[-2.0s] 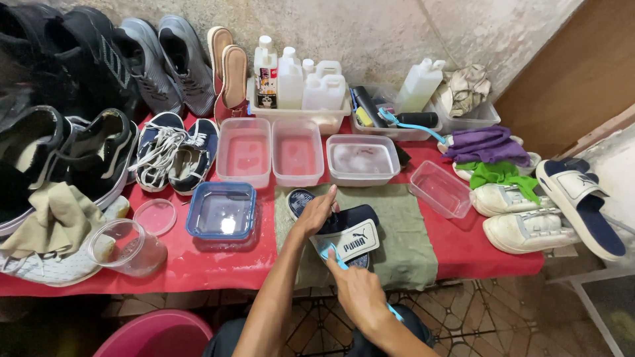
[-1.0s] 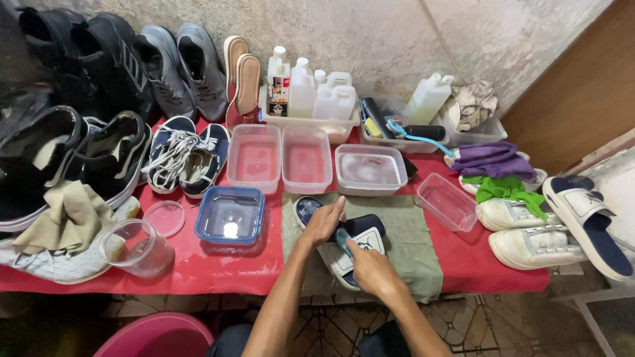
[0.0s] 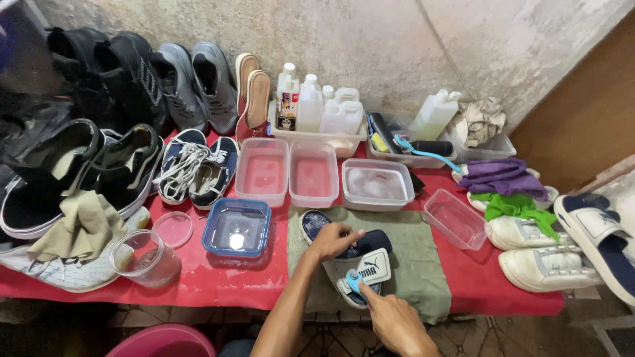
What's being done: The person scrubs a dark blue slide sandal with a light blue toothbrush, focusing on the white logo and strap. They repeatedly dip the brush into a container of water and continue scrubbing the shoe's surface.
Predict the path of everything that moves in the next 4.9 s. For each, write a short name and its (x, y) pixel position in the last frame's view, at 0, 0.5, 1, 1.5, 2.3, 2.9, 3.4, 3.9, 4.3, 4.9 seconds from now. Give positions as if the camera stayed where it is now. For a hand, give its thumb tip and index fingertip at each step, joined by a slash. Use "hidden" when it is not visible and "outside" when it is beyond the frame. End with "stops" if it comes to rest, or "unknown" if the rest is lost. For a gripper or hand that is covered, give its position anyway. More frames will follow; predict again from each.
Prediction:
light blue toothbrush: (358, 290) (360, 275) (349, 269) (344, 271) (352, 293) (357, 286) (374, 286) (371, 280) (348, 273) (353, 293)
left hand: (365, 231)/(354, 247) (369, 237)/(354, 251) (360, 219)/(357, 249) (359, 216)/(356, 248) (369, 244)/(356, 255) (360, 259)/(357, 258) stops
right hand: (374, 305)/(359, 284) (371, 288)/(359, 268) (355, 277)/(346, 266) (351, 279)/(341, 267) (360, 323)/(353, 286) (374, 317)/(357, 279) (381, 300)/(375, 277) (378, 297)/(372, 275) (356, 287)/(348, 271) (367, 316)/(346, 281)

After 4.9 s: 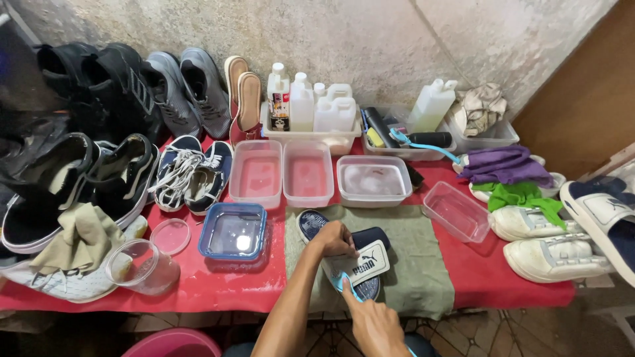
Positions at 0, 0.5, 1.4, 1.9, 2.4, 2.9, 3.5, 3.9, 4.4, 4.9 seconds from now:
light blue toothbrush: (352, 293) (344, 264) (336, 273) (348, 283) (356, 262) (337, 268) (353, 291) (370, 278) (371, 273) (381, 278)
left hand: (358, 256)/(351, 252) (357, 258)/(352, 253) (357, 256)/(348, 251) (357, 255)/(351, 249) (355, 216)/(349, 232) (351, 214)/(351, 234) (348, 213)/(350, 235) (353, 220)/(352, 240) (360, 242)/(349, 248) (361, 261)/(348, 258)
right hand: (367, 316)/(345, 280) (362, 290)/(349, 268) (348, 289)/(339, 276) (360, 312)/(349, 275) (375, 286)/(358, 255) (352, 295)/(334, 261) (368, 316)/(356, 281) (380, 296)/(373, 267) (378, 296)/(375, 265) (385, 294)/(386, 270)

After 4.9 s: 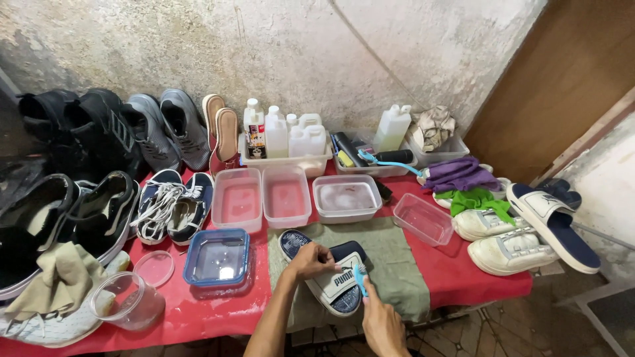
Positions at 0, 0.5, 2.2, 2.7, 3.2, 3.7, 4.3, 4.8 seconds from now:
light blue toothbrush: (362, 285) (369, 289) hidden hidden (496, 345) (365, 194) (353, 186) (358, 197)
left hand: (342, 271)/(330, 269) (342, 267)/(332, 269) (330, 265)/(347, 244) (325, 275)/(321, 276) (321, 289)/(325, 281) (341, 275)/(332, 255) (342, 279)/(340, 261) (340, 276)/(339, 259)

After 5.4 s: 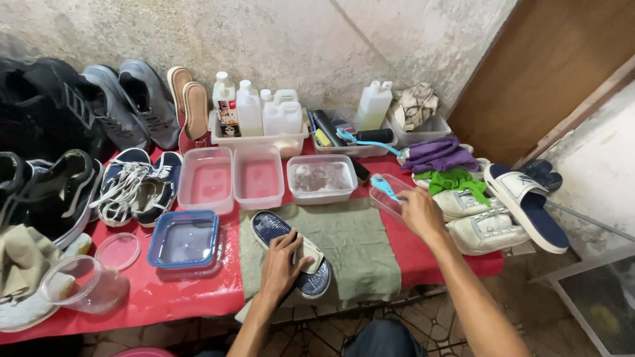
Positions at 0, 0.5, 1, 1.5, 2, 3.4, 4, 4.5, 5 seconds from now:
light blue toothbrush: (392, 193) (404, 206) (410, 211) (335, 257) (323, 249) (306, 240) (322, 247) (327, 251) (326, 252)
left hand: (313, 259)/(300, 235) (312, 259)/(299, 235) (310, 259)/(294, 229) (312, 259)/(288, 225) stops
right hand: (402, 203)/(397, 197) (420, 209)/(409, 206) (426, 214)/(416, 215) (353, 267)/(338, 252) (335, 263)/(325, 247) (325, 251)/(304, 243) (331, 255)/(318, 247) (336, 260)/(324, 250) (335, 262)/(321, 247)

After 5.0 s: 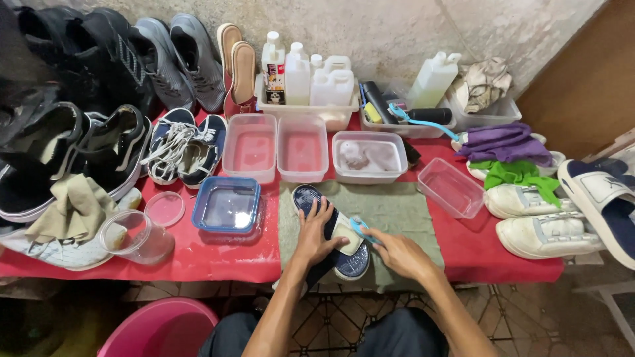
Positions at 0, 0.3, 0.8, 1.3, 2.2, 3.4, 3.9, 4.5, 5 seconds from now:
light blue toothbrush: (368, 236) (371, 243) (370, 241) (360, 230) (349, 217) (355, 223) (372, 249) (370, 242) (358, 229)
right hand: (377, 247)/(363, 230) (378, 254)/(367, 234) (377, 254)/(367, 232) (371, 243)/(358, 228) (362, 231)/(345, 218) (366, 236)/(353, 224) (379, 262)/(369, 242) (380, 259)/(367, 236) (377, 242)/(357, 230)

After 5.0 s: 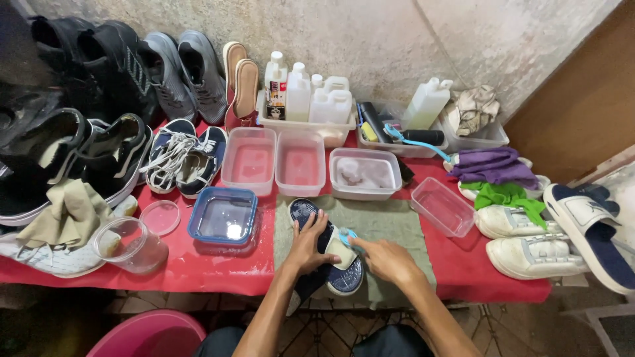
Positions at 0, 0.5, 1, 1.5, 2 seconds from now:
light blue toothbrush: (352, 243) (343, 231) (362, 244) (353, 240) (341, 230)
right hand: (371, 256)/(351, 245) (353, 243)/(341, 232) (370, 256)/(356, 244) (377, 254)/(348, 239) (360, 240)/(336, 230)

